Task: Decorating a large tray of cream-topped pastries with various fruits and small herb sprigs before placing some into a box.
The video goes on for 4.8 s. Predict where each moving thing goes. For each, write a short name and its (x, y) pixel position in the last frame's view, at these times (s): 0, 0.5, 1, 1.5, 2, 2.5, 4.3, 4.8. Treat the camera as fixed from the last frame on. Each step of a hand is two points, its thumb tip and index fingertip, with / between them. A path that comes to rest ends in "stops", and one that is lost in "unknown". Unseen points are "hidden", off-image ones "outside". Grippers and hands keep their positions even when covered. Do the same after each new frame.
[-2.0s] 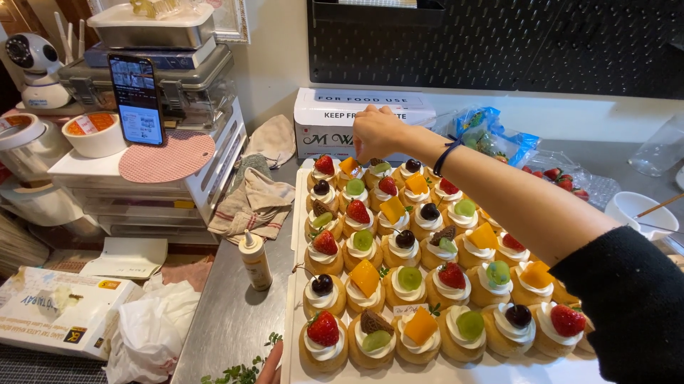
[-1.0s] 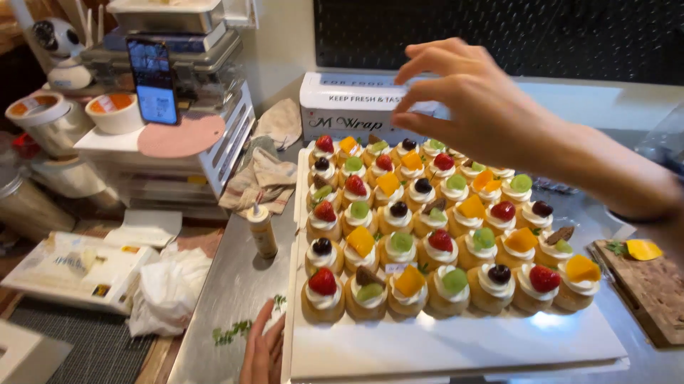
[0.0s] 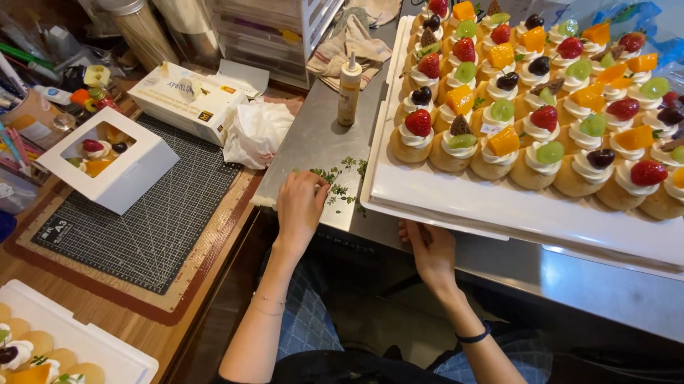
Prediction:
small green herb sprig: (322, 183) (366, 237) (381, 240) (396, 240) (476, 239) (489, 250) (609, 50) hidden
left hand: (328, 187)/(326, 189) (361, 241)/(362, 234) (382, 240)/(378, 236) (336, 211)/(337, 193) (458, 252)/(458, 236) (479, 251)/(481, 250) unknown
right hand: (409, 222)/(403, 225) (368, 238)/(365, 231) (381, 234)/(380, 229) (392, 243)/(394, 245) (474, 244)/(462, 246) (509, 255)/(488, 237) (613, 46)/(611, 46) outside

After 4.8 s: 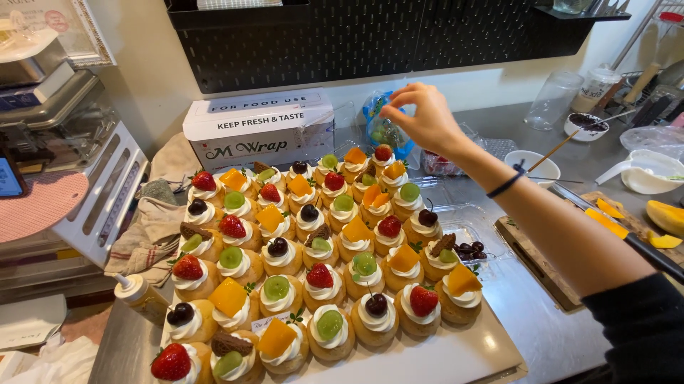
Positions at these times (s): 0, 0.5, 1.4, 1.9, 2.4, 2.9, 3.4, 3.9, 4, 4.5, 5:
small green herb sprig: hidden hidden hidden outside outside outside outside outside (270, 335) (282, 286) (284, 286)
right hand: (385, 109)/(385, 116) outside outside/(277, 377) outside/(274, 376) outside/(280, 371) outside outside outside (278, 340)/(276, 332) (285, 286)/(285, 282) (288, 289)/(288, 282)

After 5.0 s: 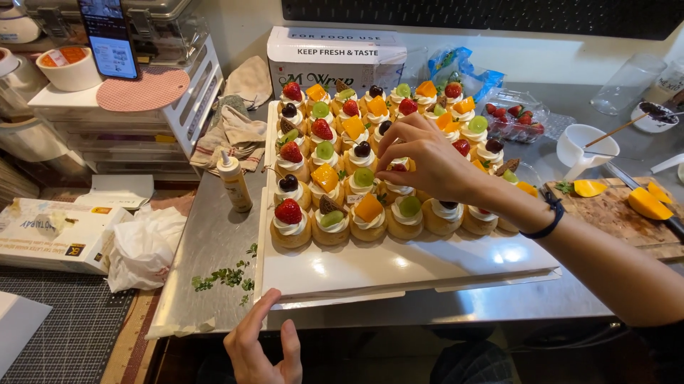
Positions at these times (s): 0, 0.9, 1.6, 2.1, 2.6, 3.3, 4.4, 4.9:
small green herb sprig: hidden hidden hidden hidden hidden (249, 320) (372, 302) (376, 301)
left hand: (290, 322)/(270, 300) (287, 322)/(269, 301) (196, 326)/(202, 322) (235, 274)/(233, 267) (255, 257)/(252, 256) (229, 330)/(236, 322) (364, 326)/(363, 309) (368, 313)/(370, 308)
right hand: (378, 181)/(379, 176) (372, 183)/(379, 175) (344, 381)/(339, 365) (340, 287)/(336, 290) (332, 300)/(323, 296) (290, 313)/(257, 320) (389, 304)/(382, 297) (387, 307)/(380, 295)

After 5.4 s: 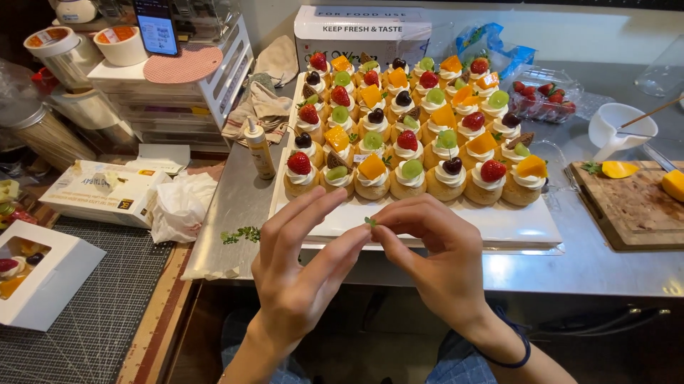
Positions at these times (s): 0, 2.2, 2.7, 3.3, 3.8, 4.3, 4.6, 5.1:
small green herb sprig: (370, 221) (500, 111) (504, 110) hidden hidden hidden hidden hidden
branched green thyme stem: hidden hidden hidden hidden (227, 236) (244, 236) (253, 235) (233, 239)
right hand: (377, 231)/(375, 224) (507, 109)/(508, 108) (516, 108)/(514, 105) (437, 317)/(431, 305) (318, 244)/(314, 268) (309, 249)/(306, 275) (308, 251)/(306, 276) (303, 249)/(300, 274)

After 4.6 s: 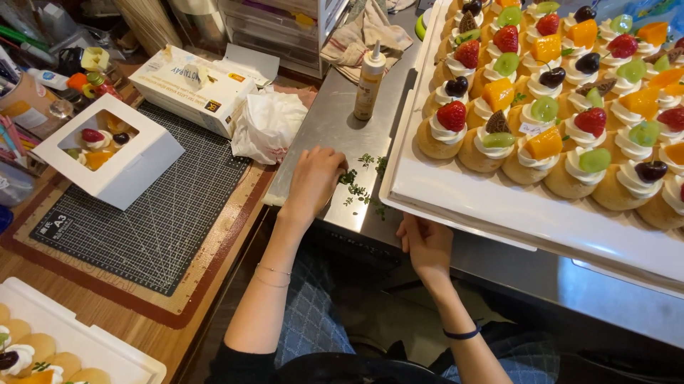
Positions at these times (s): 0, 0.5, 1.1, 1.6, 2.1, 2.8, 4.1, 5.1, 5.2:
branched green thyme stem: (346, 177) (331, 175) (328, 174) (337, 169) (329, 163) (335, 177) (337, 173) stops
left hand: (341, 172)/(345, 171) (321, 169)/(325, 168) (320, 184)/(319, 178) (334, 177)/(331, 175) (324, 176)/(332, 167) (334, 179)/(335, 168) (331, 164)/(326, 157) (338, 167)/(338, 159) (337, 168)/(335, 158)
right hand: (408, 211)/(397, 237) (406, 209)/(396, 234) (401, 214)/(392, 227) (340, 184)/(347, 187) (353, 194)/(352, 192) (360, 190)/(356, 181) (353, 173)/(345, 173) (345, 180)/(346, 175) (344, 182)/(345, 175)

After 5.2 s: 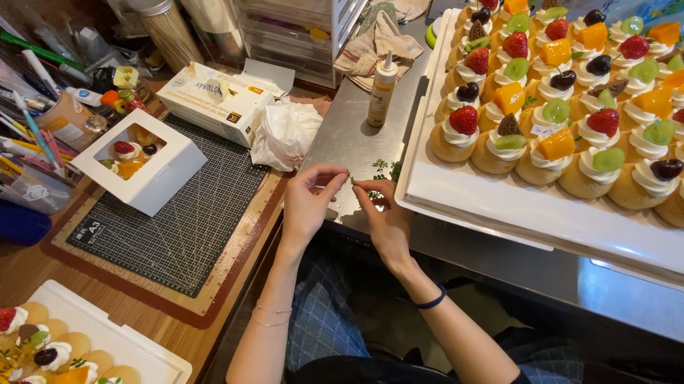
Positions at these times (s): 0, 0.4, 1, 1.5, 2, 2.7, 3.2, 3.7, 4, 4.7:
small green herb sprig: hidden (336, 164) (324, 165) (351, 227) (483, 270) outside (593, 139) (574, 177) (594, 194) (584, 204)
left hand: (346, 176)/(344, 167) (339, 168)/(335, 159) (319, 166)/(307, 161) (340, 232)/(331, 226) (464, 290)/(481, 290) (321, 164)/(319, 146) (565, 182)/(555, 149) (564, 186)/(560, 179) (578, 201)/(566, 197) (584, 214)/(574, 208)
right hand: (353, 189)/(354, 183) (363, 185)/(360, 177) (370, 206)/(372, 202) (394, 234)/(362, 250) (498, 262)/(484, 264) outside (601, 148)/(608, 159) (645, 165)/(606, 148) (615, 224)/(611, 171) (606, 213)/(610, 204)

